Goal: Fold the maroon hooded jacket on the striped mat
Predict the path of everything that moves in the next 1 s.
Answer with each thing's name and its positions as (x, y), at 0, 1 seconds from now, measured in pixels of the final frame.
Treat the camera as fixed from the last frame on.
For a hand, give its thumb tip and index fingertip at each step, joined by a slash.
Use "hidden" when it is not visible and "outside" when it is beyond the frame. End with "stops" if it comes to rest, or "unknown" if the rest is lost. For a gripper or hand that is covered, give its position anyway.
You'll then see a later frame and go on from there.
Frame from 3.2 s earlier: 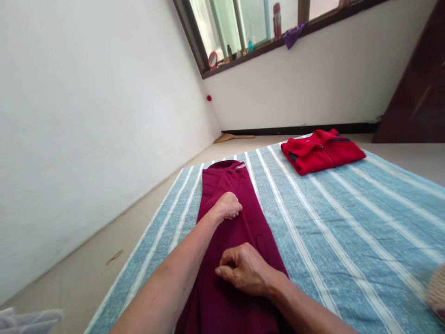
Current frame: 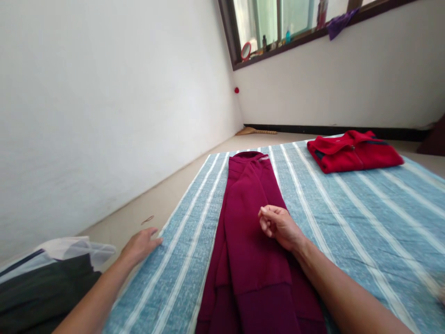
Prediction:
left hand: (163, 236)/(163, 236) (252, 249)/(251, 258)

